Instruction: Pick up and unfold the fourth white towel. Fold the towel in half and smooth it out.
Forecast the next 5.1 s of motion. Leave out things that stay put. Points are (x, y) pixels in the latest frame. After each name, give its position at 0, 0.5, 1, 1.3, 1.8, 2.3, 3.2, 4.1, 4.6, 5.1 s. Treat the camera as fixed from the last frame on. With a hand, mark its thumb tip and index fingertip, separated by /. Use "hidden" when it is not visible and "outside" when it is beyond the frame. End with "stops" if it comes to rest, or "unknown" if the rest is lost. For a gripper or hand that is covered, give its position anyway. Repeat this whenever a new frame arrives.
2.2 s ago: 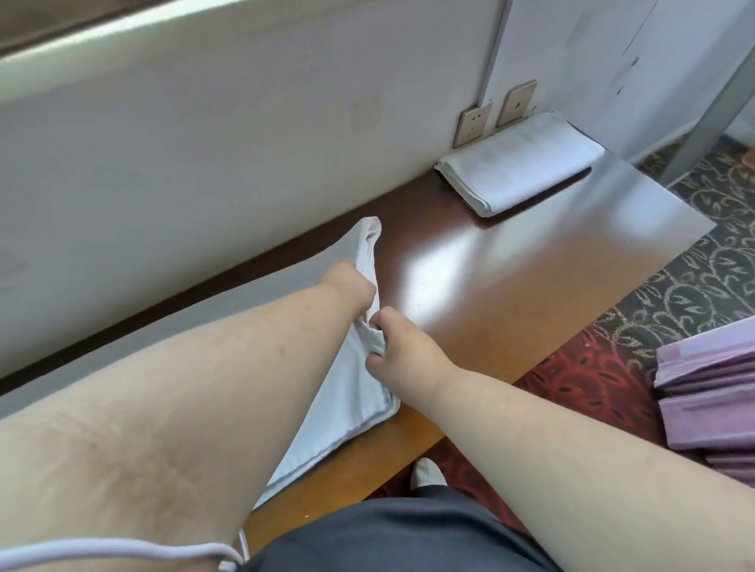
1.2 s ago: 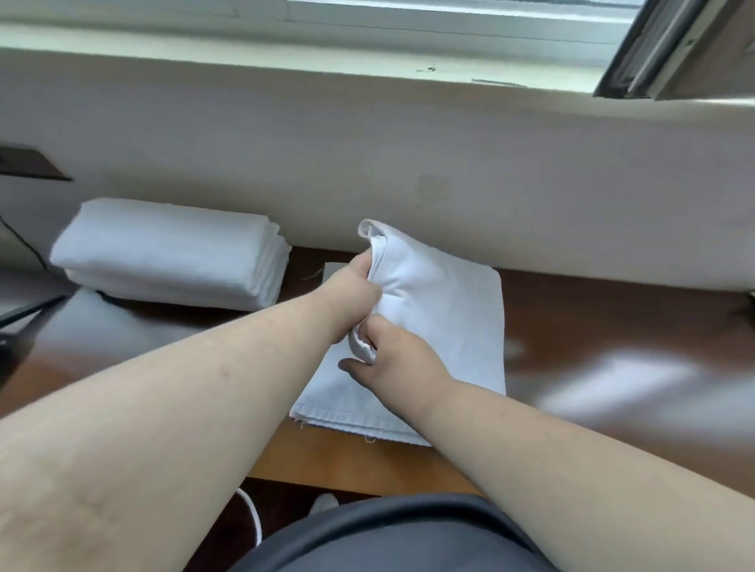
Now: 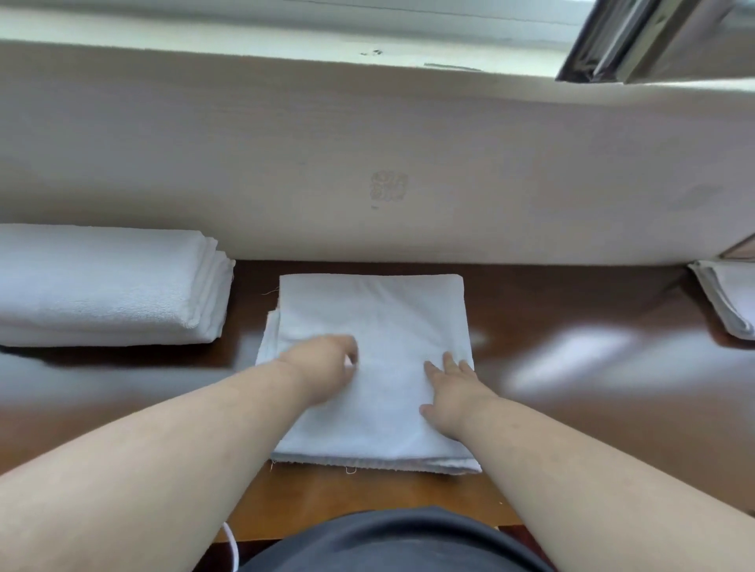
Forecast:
white towel: (377, 366) (420, 363) (414, 365) (415, 366) (417, 376) (416, 375) (413, 373) (417, 349) (410, 339) (412, 337)
left hand: (348, 363)/(352, 357) (369, 416)/(375, 368) (342, 455)/(352, 417) (314, 453)/(340, 424) (361, 445)/(376, 409) (364, 440)/(383, 398) (320, 450)/(337, 430) (317, 299)/(304, 304) (345, 351)/(330, 351) (330, 331)/(300, 325)
right hand: (425, 400)/(429, 356) (397, 452)/(410, 410) (492, 466)/(483, 395) (504, 454)/(492, 421) (477, 329)/(487, 315) (481, 297)/(483, 303) (507, 469)/(493, 435) (504, 314)/(501, 303) (487, 315)/(488, 306) (501, 325)/(507, 304)

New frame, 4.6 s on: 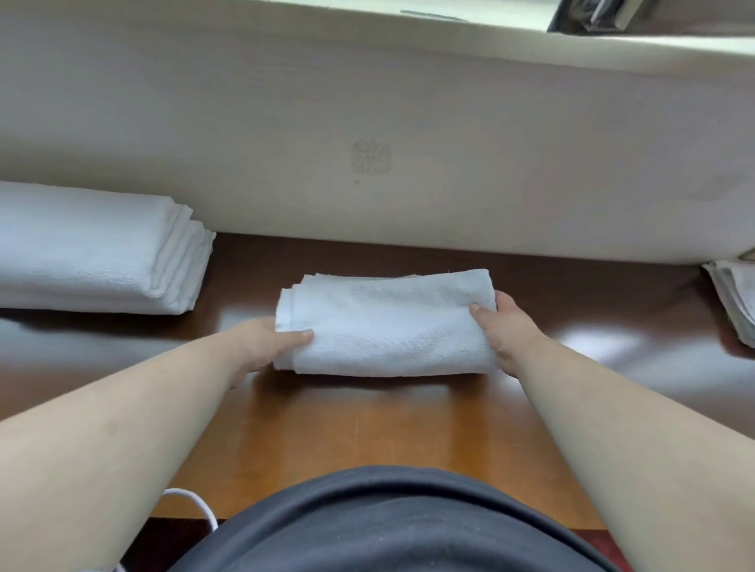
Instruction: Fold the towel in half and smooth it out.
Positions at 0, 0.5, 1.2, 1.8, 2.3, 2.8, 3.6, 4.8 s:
white towel: (387, 324) (390, 322) (386, 322) (389, 325) (400, 337) (429, 320) (59, 321) outside
left hand: (314, 332)/(302, 331) (305, 311)/(275, 303) (362, 326)/(354, 291) (319, 302)/(270, 305) (325, 307)/(316, 325) (323, 269)/(289, 282) outside outside
right hand: (472, 304)/(475, 295) (485, 316)/(495, 294) (412, 324)/(424, 286) (475, 310)/(500, 298) (482, 310)/(471, 326) (533, 284)/(509, 299) (310, 227)/(291, 243) (86, 80)/(90, 107)

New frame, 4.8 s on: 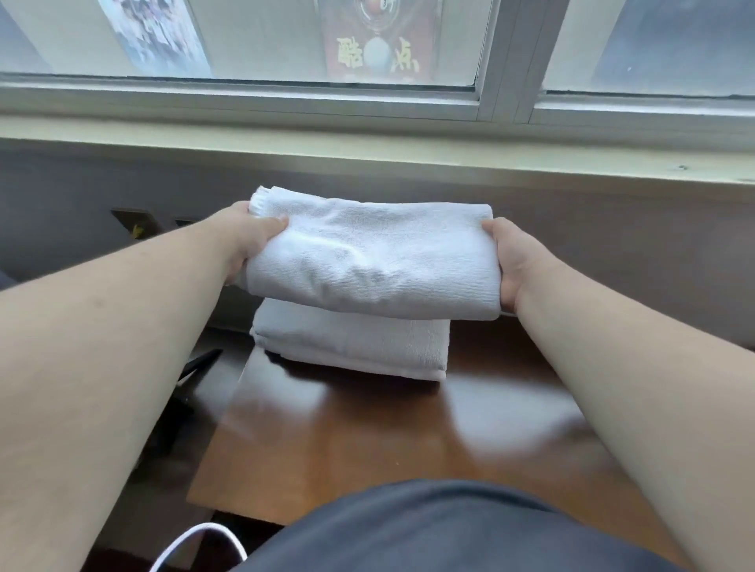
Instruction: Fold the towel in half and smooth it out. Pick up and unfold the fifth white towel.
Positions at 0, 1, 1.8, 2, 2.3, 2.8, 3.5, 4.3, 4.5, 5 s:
white towel: (372, 256) (361, 288) (357, 293) (362, 296) stops
left hand: (288, 212)/(281, 218) (307, 258)/(310, 271) (304, 274)/(269, 272) (317, 262)/(310, 225) (315, 332)/(340, 280) (359, 285)/(359, 251) outside outside outside outside
right hand: (479, 226)/(460, 238) (447, 276)/(437, 295) (437, 297)/(445, 310) (410, 280)/(430, 256) (360, 334)/(388, 289) (411, 281)/(439, 267) outside unknown

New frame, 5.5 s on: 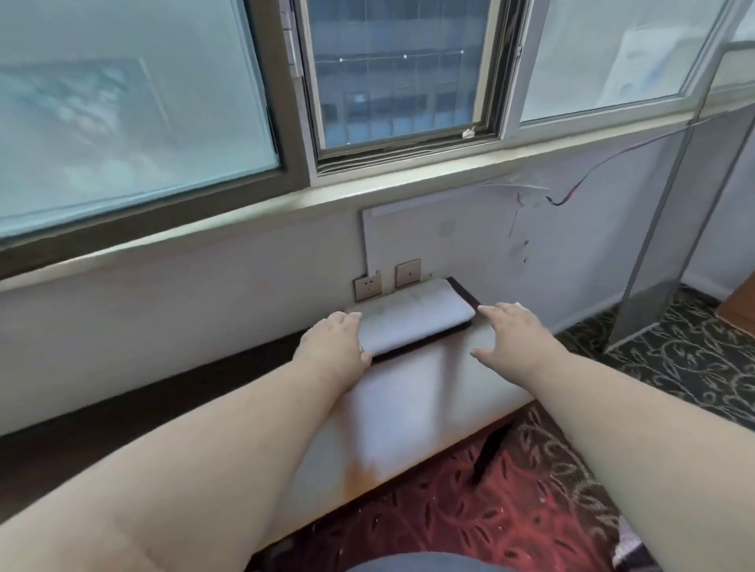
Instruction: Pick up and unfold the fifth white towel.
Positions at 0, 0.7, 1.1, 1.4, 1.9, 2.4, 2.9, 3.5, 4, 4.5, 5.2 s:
white towel: (408, 316) (408, 316) (408, 316) (408, 317) (415, 307) (413, 293) (376, 296) (97, 526) outside outside outside
left hand: (370, 347)/(356, 307) (378, 321)/(367, 294) (390, 336)/(386, 319) (385, 351)/(383, 333) (391, 322)/(383, 312) (357, 293)/(369, 284) (308, 327)/(321, 311) outside outside unknown
right hand: (470, 348)/(482, 303) (449, 317)/(448, 285) (440, 324)/(430, 298) (445, 334)/(431, 311) (457, 298)/(447, 293) (439, 273)/(443, 258) (397, 260)/(400, 252) (147, 428)/(163, 401) outside outside outside

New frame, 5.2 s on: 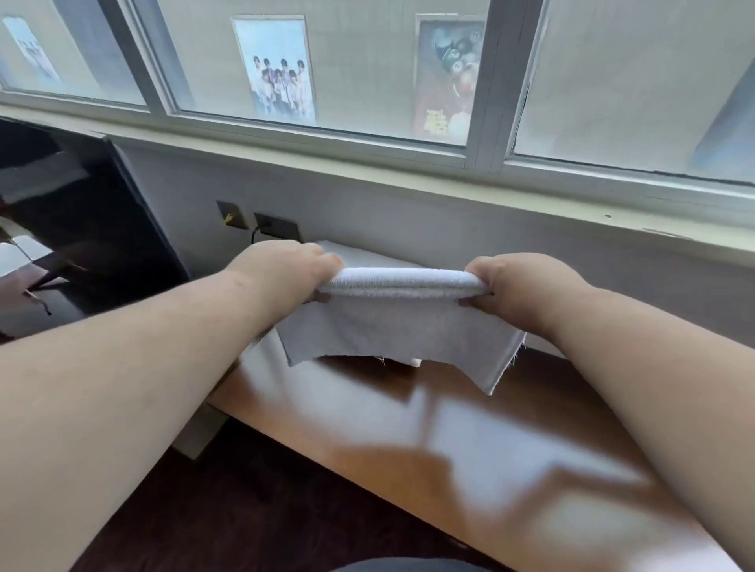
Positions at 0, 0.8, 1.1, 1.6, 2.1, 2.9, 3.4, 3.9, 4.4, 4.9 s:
white towel: (401, 314) (372, 222) (373, 218) (363, 266) (361, 264) (385, 289) (381, 289) (383, 284) (370, 278) (359, 276)
left hand: (320, 286)/(330, 268) (306, 191)/(327, 179) (305, 200)/(332, 186) (310, 280)/(322, 264) (378, 304)/(389, 267) (431, 255)/(441, 240) (420, 266)/(422, 252) (422, 248)/(419, 243) (386, 249)/(388, 238) (316, 248)/(310, 252)
right hand: (458, 295)/(474, 285) (410, 213)/(423, 201) (418, 216)/(420, 205) (403, 297)/(405, 276) (425, 278)/(454, 300) (420, 277)/(423, 274) (430, 265)/(446, 269) (437, 264)/(442, 274) (421, 286)/(444, 272) (328, 240)/(332, 236)

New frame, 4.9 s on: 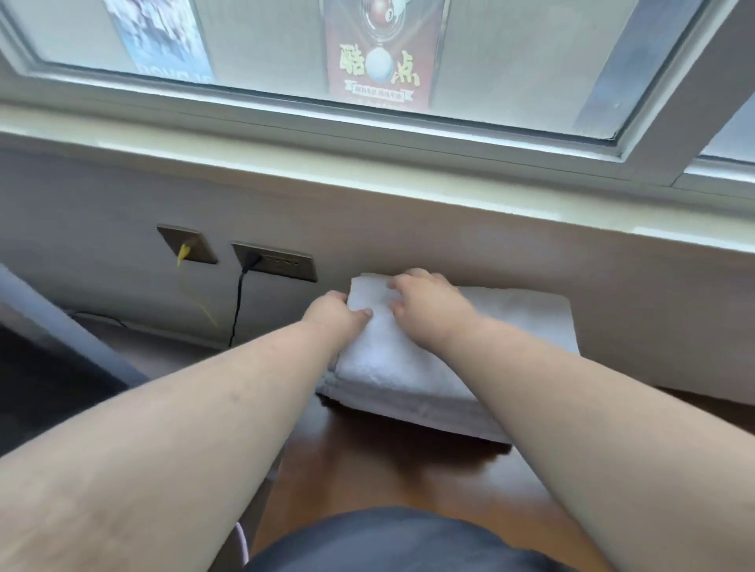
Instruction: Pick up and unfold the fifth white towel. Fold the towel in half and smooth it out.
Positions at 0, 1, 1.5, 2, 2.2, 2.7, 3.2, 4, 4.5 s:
white towel: (442, 342) (439, 327) (449, 334) stops
left hand: (367, 306)/(349, 307) (342, 308)/(331, 306) (374, 364)/(400, 334) (460, 326)/(461, 289) (433, 325)/(416, 285) (396, 301)/(376, 276) (372, 362)/(407, 325) outside outside
right hand: (396, 299)/(392, 286) (452, 303)/(449, 290) (522, 412)/(537, 351) (464, 330)/(463, 296) (480, 327)/(498, 298) (517, 325)/(537, 303) (548, 408)/(547, 362) outside outside

